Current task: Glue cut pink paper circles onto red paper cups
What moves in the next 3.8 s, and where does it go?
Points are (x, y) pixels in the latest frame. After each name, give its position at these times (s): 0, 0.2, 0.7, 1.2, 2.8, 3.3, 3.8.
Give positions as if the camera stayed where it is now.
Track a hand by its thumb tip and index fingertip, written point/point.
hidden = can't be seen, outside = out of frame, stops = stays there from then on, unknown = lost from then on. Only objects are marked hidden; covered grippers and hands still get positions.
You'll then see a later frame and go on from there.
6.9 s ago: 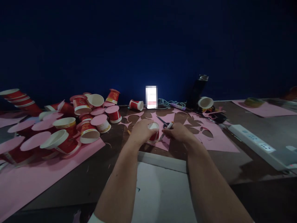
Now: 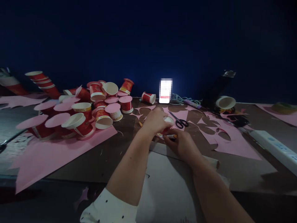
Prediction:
red paper cup with white base: (167, 126) (167, 126) (167, 127) (143, 112) (143, 109) stops
white marker pen: (170, 136) (172, 136) (206, 129) (196, 125) (166, 127) (166, 128) (176, 121)
left hand: (173, 124)/(169, 121) (173, 124)/(168, 122) (171, 122)/(169, 114) (145, 110)/(139, 107) unknown
right hand: (165, 136)/(163, 136) (167, 136)/(167, 138) (198, 122)/(195, 124) (192, 120)/(189, 122) (163, 126)/(160, 126) (162, 127)/(159, 128) (173, 118)/(170, 118)

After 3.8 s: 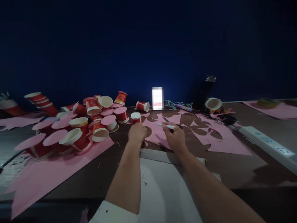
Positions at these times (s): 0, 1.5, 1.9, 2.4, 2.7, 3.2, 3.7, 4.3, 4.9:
white marker pen: (168, 126) (166, 118) (164, 118) (161, 118) (161, 118) (160, 119) (139, 131) (131, 125) (131, 125)
orange marker cap: hidden (145, 121) (147, 122) (146, 120) (145, 120) (145, 122) (128, 125) (126, 123) (126, 123)
black-handled scissors: (171, 125) (171, 125) (171, 125) (171, 125) (171, 125) (171, 125) (171, 125) (170, 124) (176, 117)
pink paper sheet with curved cutouts: (160, 131) (160, 131) (160, 131) (160, 131) (160, 131) (160, 131) (160, 131) (160, 131) (168, 125)
left hand: (144, 129)/(145, 131) (145, 120)/(145, 119) (147, 121)/(147, 121) (145, 121)/(145, 119) (144, 121)/(143, 120) (146, 122)/(145, 122) (130, 123)/(129, 128) (150, 132)/(149, 134) (156, 144)/(152, 139)
right hand: (164, 124)/(162, 124) (164, 116)/(164, 124) (164, 116)/(163, 124) (160, 117)/(155, 119) (159, 117)/(153, 119) (156, 119)/(152, 122) (180, 112)/(181, 108) (173, 128)/(174, 125) (176, 115)/(176, 116)

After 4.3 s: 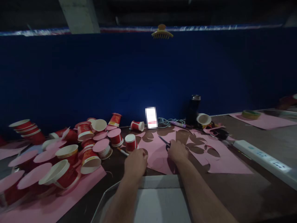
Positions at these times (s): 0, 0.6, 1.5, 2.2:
black-handled scissors: (167, 144) (173, 137) (189, 136) (175, 133)
pink paper sheet with curved cutouts: (158, 153) (163, 152) (161, 143) (154, 150)
left hand: (146, 156)/(145, 158) (153, 169)/(149, 163) (147, 142)/(146, 139) (148, 143)/(150, 144)
right hand: (170, 148)/(171, 144) (171, 135)/(171, 136) (180, 129)/(184, 129) (165, 135)/(165, 129)

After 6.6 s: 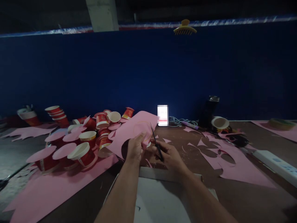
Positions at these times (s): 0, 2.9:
right hand: (152, 149)/(148, 142) (157, 144)/(152, 144)

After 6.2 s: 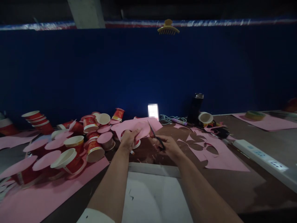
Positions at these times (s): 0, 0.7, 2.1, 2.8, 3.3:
right hand: (153, 139)/(150, 136) (154, 140)/(151, 140) (155, 142)/(155, 144) (156, 142)/(156, 146) (157, 144)/(159, 149)

